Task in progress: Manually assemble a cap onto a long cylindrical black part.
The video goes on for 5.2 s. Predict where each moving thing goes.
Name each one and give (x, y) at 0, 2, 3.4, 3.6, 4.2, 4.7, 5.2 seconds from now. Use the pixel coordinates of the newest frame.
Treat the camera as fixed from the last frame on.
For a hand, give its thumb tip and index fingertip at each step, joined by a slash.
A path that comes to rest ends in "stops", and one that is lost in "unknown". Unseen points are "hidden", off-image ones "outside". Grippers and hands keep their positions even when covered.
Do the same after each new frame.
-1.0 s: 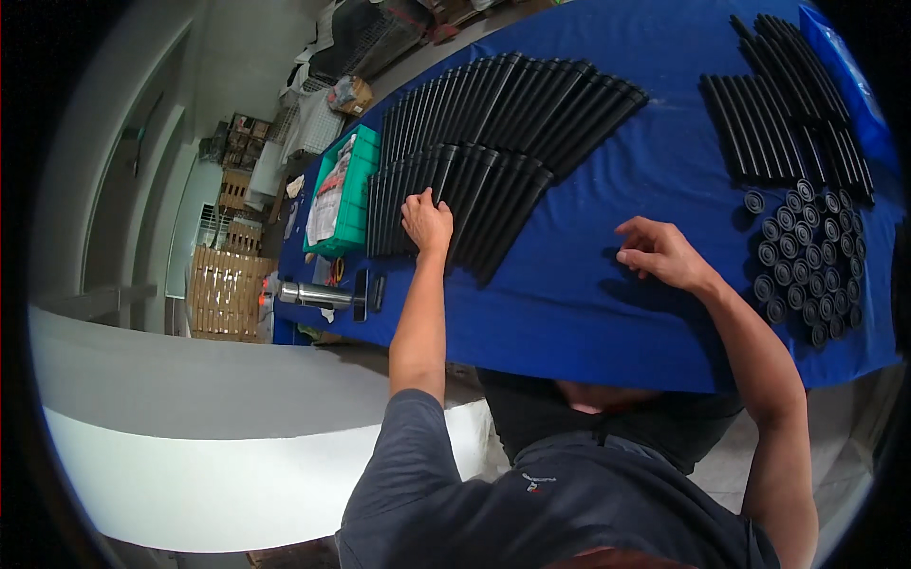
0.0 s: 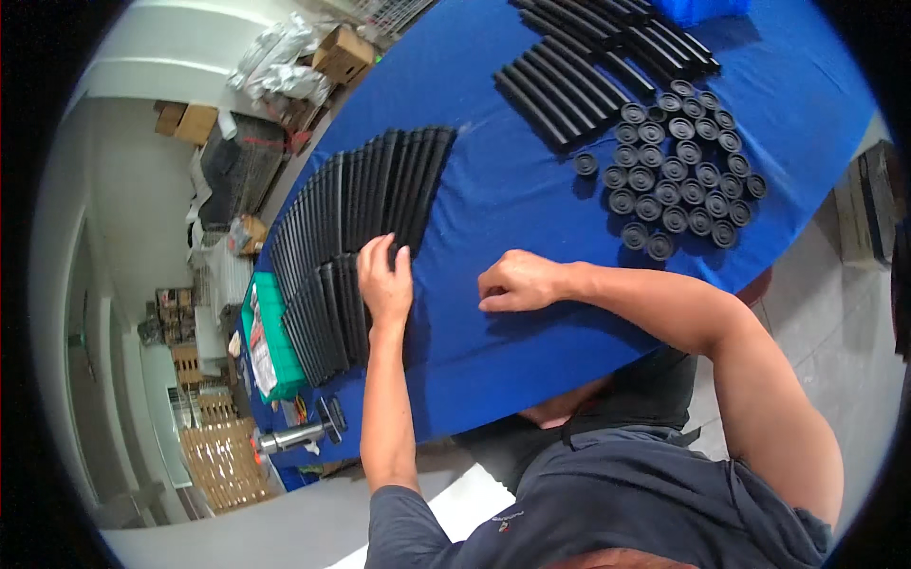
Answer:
black plastic tube: (527, 115) (527, 115) (510, 107) (510, 107) (509, 109) (503, 114) (499, 116)
black plastic tube: (534, 110) (534, 110) (519, 100) (519, 100) (518, 102) (512, 108) (508, 111)
black plastic tube: (544, 102) (544, 102) (531, 93) (531, 93) (530, 96) (525, 102) (521, 105)
black plastic tube: (555, 95) (555, 95) (544, 88) (544, 88) (542, 91) (537, 97) (533, 101)
black plastic tube: (567, 88) (567, 88) (560, 85) (559, 84) (558, 87) (553, 93) (549, 95)
left hand: (403, 249)/(390, 234) (599, 99)/(591, 79) (592, 107)/(580, 84) (591, 108)/(579, 85) (593, 106)/(578, 80) (584, 116)/(569, 90) (580, 116)/(565, 89)
right hand: (486, 308)/(490, 298) (473, 309)/(464, 296) stops

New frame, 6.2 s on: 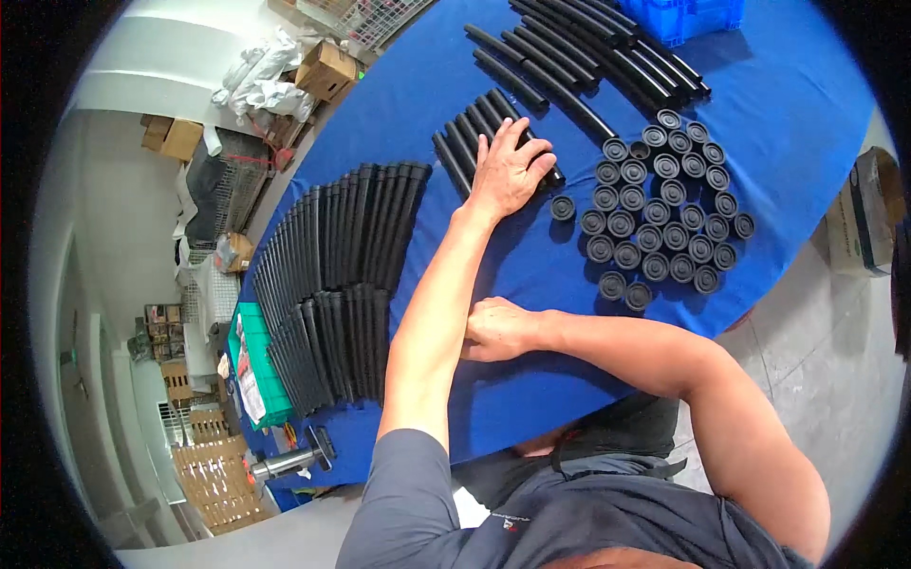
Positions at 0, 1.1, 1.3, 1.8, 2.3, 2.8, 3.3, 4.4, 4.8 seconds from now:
black plastic tube: (511, 80) (511, 80) (511, 80) (511, 80) (511, 80) (511, 80) (495, 88) (440, 291) (457, 287)
black plastic tube: (455, 172) (446, 189) (446, 189) (446, 189) (442, 191) (463, 251) (463, 265) stops
black plastic tube: (468, 164) (469, 189) (470, 200) (472, 229) (474, 242) stops
black plastic tube: (481, 155) (481, 183) (484, 195) (487, 225) (488, 237) stops
black plastic tube: (494, 147) (493, 168) (494, 175) (503, 201) (503, 209) stops
black plastic tube: (510, 141) (511, 178) (514, 186) (523, 225) stops
black plastic tube: (528, 137) (529, 176) (530, 183) (540, 223) stops
left hand: (555, 160)/(547, 144) (547, 221)/(546, 199) (546, 236)/(547, 211) (542, 270)/(546, 242) (456, 218)/(449, 198) (473, 290)/(467, 265) (517, 99)/(506, 88) (458, 328)/(436, 302) (465, 319)/(458, 293)
right hand: (461, 349)/(464, 340) (467, 362)/(478, 348) (475, 384)/(483, 366) (481, 398)/(491, 379) (479, 397)/(487, 378) (482, 398)/(487, 379) (478, 400)/(482, 381) (492, 392)/(500, 372) (490, 404)/(501, 381)

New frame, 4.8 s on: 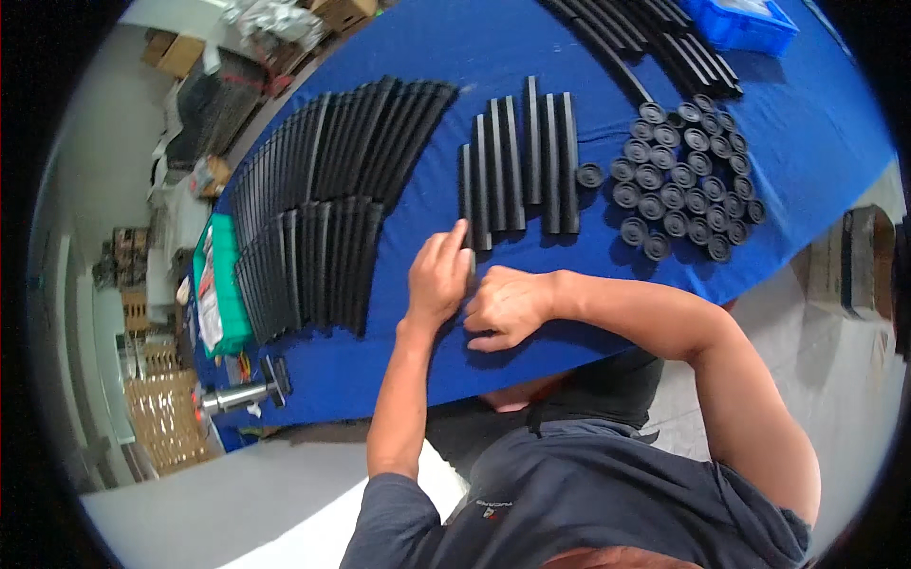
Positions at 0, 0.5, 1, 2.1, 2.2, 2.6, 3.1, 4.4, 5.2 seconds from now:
black round cap: (589, 175) (589, 175) (589, 175) (589, 175) (589, 175) (589, 175) (589, 175) (589, 175) (416, 316)
left hand: (465, 250)/(462, 221) (412, 279)/(404, 256) (681, 457)/(693, 429) (667, 479)/(677, 457) (665, 475)/(675, 453) (669, 476)/(681, 458) (667, 461)/(674, 442) (586, 194)/(588, 151) (414, 309)/(401, 307)
right hand: (479, 344)/(493, 322) (476, 336)/(486, 320) (424, 462)/(426, 467) (451, 457)/(458, 462) (453, 456)/(460, 461) (451, 454)/(457, 461) (454, 453)/(459, 459) (507, 375)/(507, 373) (470, 342)/(470, 339)

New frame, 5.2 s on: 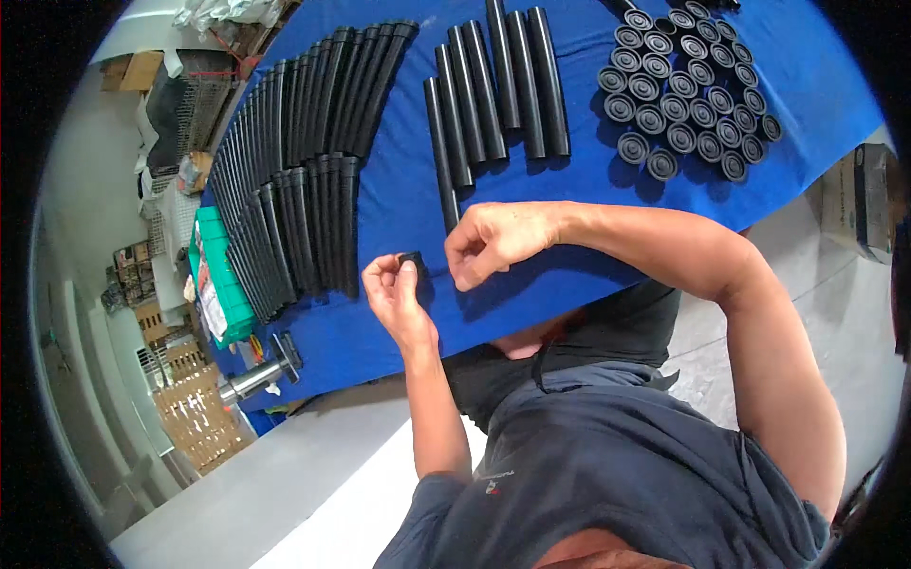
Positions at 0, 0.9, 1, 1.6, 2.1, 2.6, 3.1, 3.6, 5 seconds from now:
black round cap: (410, 265) (411, 240) stops
black plastic tube: (441, 154) (441, 154) (441, 154) (398, 192) (443, 315) (453, 292) (464, 299) (465, 296) (472, 311)
left hand: (406, 258)/(393, 258) (437, 222)/(405, 214) (458, 214)/(422, 194) (432, 270)/(388, 216) (425, 320)/(457, 289) (452, 307)/(421, 290) (464, 334)/(454, 302) (446, 332)/(449, 295) (468, 344)/(465, 301)
right hand: (467, 288)/(469, 283) (499, 314)/(507, 306) (499, 312)/(506, 305) (489, 292)/(487, 293) (496, 295)/(437, 289) (478, 316)/(439, 297) (486, 315)/(449, 315) (490, 313)/(448, 309) (496, 321)/(466, 326)

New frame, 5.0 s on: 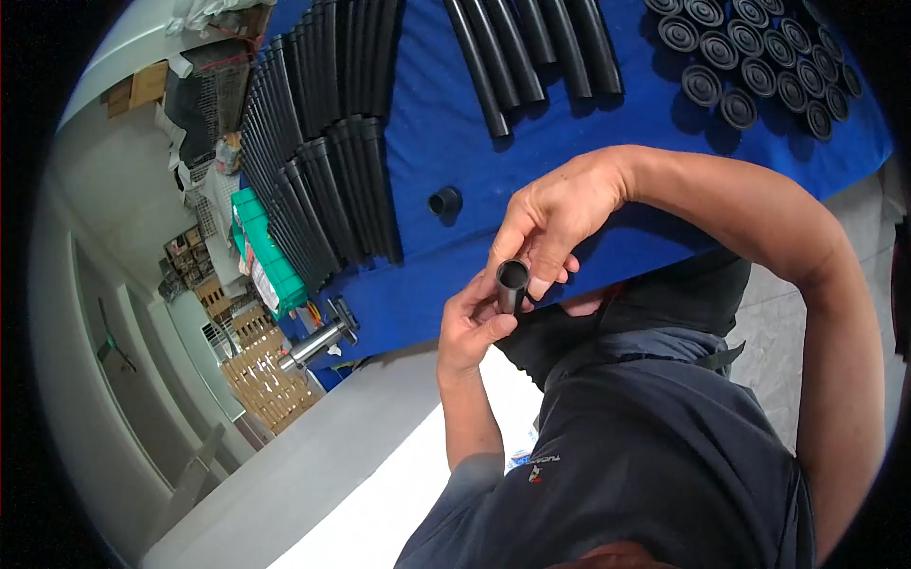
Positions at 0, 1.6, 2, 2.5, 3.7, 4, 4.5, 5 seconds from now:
black round cap: (444, 202) (444, 202) (454, 193) (490, 191) (490, 200) (493, 196) (507, 179) (520, 179)
black plastic tube: (511, 290) (468, 247) (470, 236) (451, 250) (419, 272) (421, 261) (436, 230) (450, 227)
left hand: (514, 316)/(510, 265) (448, 219)/(426, 196) (465, 202)/(441, 183) (514, 235)/(488, 220) (456, 245)/(435, 227) (458, 234)/(443, 216) (428, 236)/(418, 211) (447, 233)/(441, 214)
right hand: (540, 299)/(509, 302) (504, 233)/(473, 218) (469, 212)/(461, 186) (483, 193)/(477, 187) (496, 222)/(474, 198) (499, 216)/(480, 192) (506, 203)/(490, 172) (513, 204)/(495, 177)

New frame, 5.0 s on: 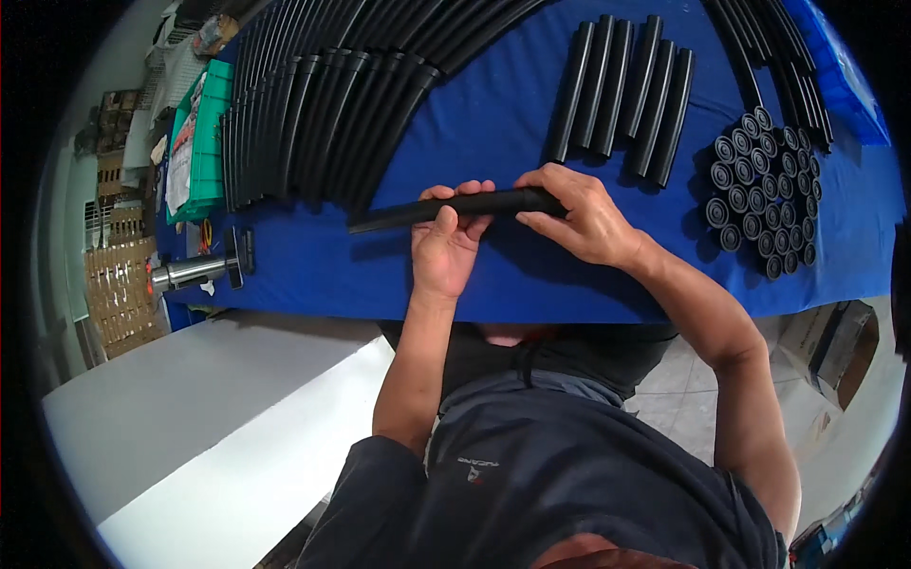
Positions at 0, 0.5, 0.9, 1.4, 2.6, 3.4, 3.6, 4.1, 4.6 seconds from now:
black round cap: (548, 201) (544, 203) (540, 210) (516, 217) (552, 215) (552, 213) (558, 206) (562, 200) (557, 206)
left hand: (443, 212)/(446, 192) (452, 217)/(445, 193) (442, 214)/(447, 185) (437, 219)/(433, 195) (467, 210)/(461, 189) (460, 201)/(461, 182) (460, 199)/(462, 180) unknown
right hand: (526, 218)/(522, 187) (518, 222)/(514, 200) (519, 224)/(515, 193) (506, 232)/(503, 205) (532, 230)/(523, 197) (532, 228)/(524, 189) (534, 221)/(528, 190) (539, 223)/(527, 190) (533, 211)/(526, 178)

